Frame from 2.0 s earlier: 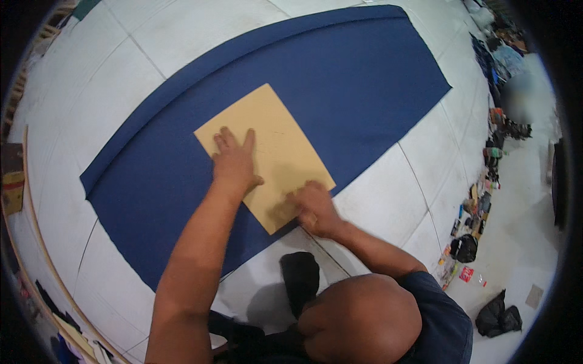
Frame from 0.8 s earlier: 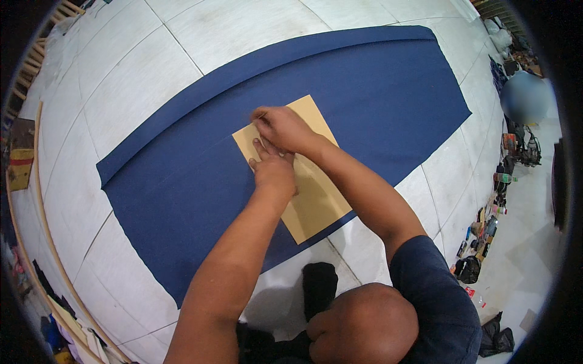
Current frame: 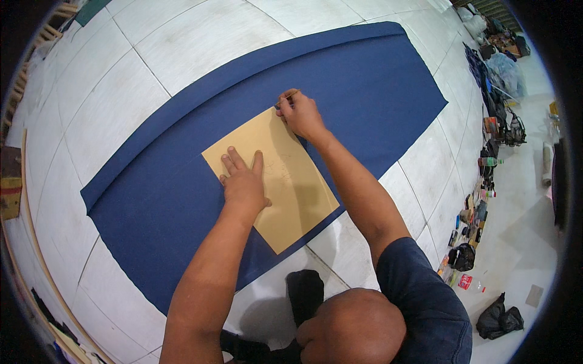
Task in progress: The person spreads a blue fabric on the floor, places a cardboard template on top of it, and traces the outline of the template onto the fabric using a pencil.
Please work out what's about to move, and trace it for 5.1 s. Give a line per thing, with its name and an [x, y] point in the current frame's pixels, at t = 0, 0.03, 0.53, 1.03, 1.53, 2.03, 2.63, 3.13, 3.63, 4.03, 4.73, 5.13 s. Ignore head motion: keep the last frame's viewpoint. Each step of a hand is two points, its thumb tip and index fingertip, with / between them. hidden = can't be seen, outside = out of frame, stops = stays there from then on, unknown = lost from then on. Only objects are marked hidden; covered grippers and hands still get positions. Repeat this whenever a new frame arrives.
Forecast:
tan cardboard template: [272, 177] [272, 177] [272, 177] [272, 177] [272, 177] [272, 177] [272, 177] [272, 177] [272, 177] [273, 180] [264, 128] [279, 132]
thin yellow pencil: [286, 96] [287, 97] [289, 118] [338, 200] [344, 211] [307, 241] [287, 253] [331, 216] [351, 199] [367, 198] [336, 98] [339, 143]
right hand: [282, 99]/[281, 100] [281, 99]/[281, 100] [289, 122]/[289, 120] [333, 200]/[333, 196] [337, 212]/[339, 206] [304, 239]/[303, 233] [286, 257]/[285, 251] [324, 221]/[327, 214] [343, 203]/[347, 198] [360, 196]/[358, 193] [328, 116]/[329, 107] [337, 161]/[338, 153]

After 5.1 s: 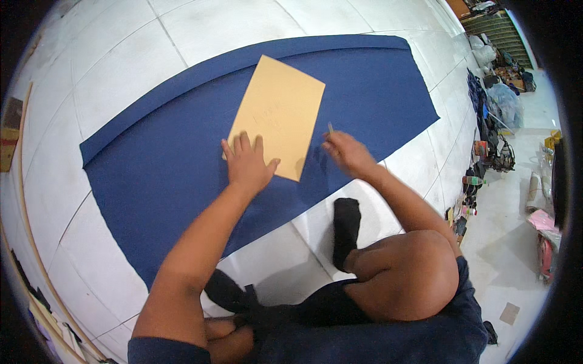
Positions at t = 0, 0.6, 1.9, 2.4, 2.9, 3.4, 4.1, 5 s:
tan cardboard template: [276, 116] [325, 127] stops
thin yellow pencil: [330, 132] [353, 127] [338, 168] stops
left hand: [275, 161]/[258, 137] [302, 154]/[296, 139] [291, 141]/[277, 103] stops
right hand: [326, 148]/[328, 142] [344, 141]/[343, 125] [327, 186]/[327, 171] [328, 188]/[328, 172] [327, 188]/[327, 171] [327, 187]/[326, 172] [327, 188]/[326, 171] [334, 180]/[332, 162]

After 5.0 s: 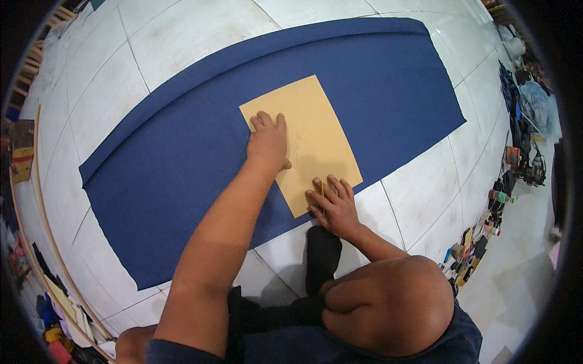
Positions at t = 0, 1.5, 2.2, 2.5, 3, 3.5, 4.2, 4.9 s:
thin yellow pencil: [322, 189] [309, 78] [329, 73] [324, 76] [353, 145] [368, 195] [304, 219] [322, 207]
left hand: [286, 166]/[277, 114] [287, 165]/[280, 117] [285, 170]/[287, 114] [284, 169]/[287, 114] [281, 169]/[284, 112] [274, 166]/[282, 110] stops
right hand: [315, 204]/[315, 183] [302, 80]/[303, 81] [324, 73]/[323, 74] [321, 78]/[322, 76] [349, 145]/[349, 140] [362, 193]/[364, 187] [304, 224]/[304, 217] [319, 212]/[321, 205]

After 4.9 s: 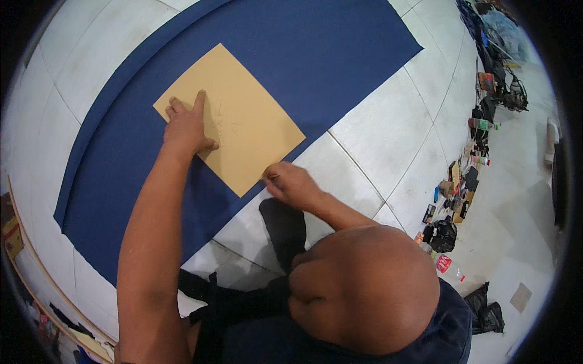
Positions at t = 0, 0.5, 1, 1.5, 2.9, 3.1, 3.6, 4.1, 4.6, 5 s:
tan cardboard template: [230, 118] [230, 118] [225, 121] [234, 101] [253, 95] [245, 96] stops
thin yellow pencil: [271, 177] [314, 140] [329, 123] [247, 134] [277, 126] [272, 128] [271, 128] [277, 129] [277, 136] [277, 137]
left hand: [211, 148]/[200, 91] [210, 150]/[199, 94] [216, 147]/[190, 107] [187, 174]/[150, 169] [211, 114]/[193, 86] [206, 114]/[186, 89] [203, 113]/[182, 88] [201, 112]/[180, 87] [206, 121]/[180, 86] [206, 123]/[180, 86]
right hand: [268, 184]/[268, 175] [311, 138]/[312, 133] [329, 127]/[324, 123] [240, 164]/[248, 140] [267, 156]/[273, 131] [266, 157]/[268, 134] [265, 156]/[267, 133] [267, 158]/[270, 135] [267, 162]/[271, 142] [267, 164]/[270, 144]

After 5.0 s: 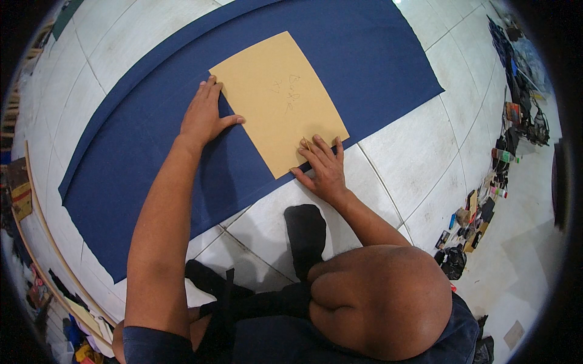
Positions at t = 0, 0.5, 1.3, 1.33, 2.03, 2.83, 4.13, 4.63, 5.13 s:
thin yellow pencil: [308, 146] [307, 146] [309, 148] [311, 147] [272, 56] [231, 57] [283, 33] [300, 28] [299, 29]
left hand: [240, 122]/[217, 82] [239, 122]/[226, 79] [248, 129]/[237, 85] [248, 129]/[237, 85] [249, 129]/[256, 84] [257, 109]/[264, 80] [251, 130]/[260, 81] stops
right hand: [295, 170]/[301, 151] [295, 170]/[300, 151] [301, 167]/[304, 152] [302, 167]/[304, 152] [268, 53]/[266, 53] [223, 59]/[228, 59] [277, 33]/[281, 34] [296, 26]/[297, 30] [296, 27]/[299, 30]

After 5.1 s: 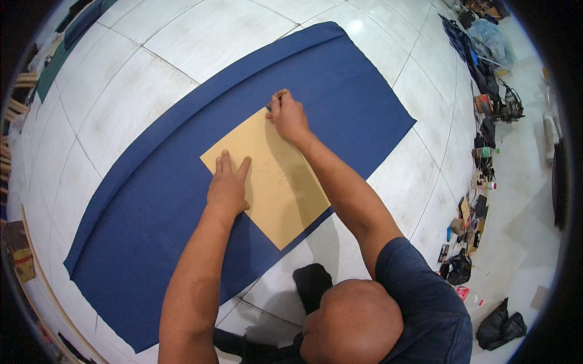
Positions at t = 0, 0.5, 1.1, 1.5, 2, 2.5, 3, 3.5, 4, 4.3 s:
thin yellow pencil: [275, 99] [295, 132] [346, 201] [349, 197] [343, 201] [336, 198] [315, 229] [289, 248] [305, 229] [345, 193]
right hand: [273, 98]/[275, 99] [294, 131]/[296, 131] [341, 201]/[343, 197] [344, 197]/[343, 194] [339, 201]/[339, 200] [333, 198]/[334, 195] [312, 233]/[311, 226] [289, 253]/[288, 248] [301, 233]/[303, 229] [341, 196]/[342, 193]

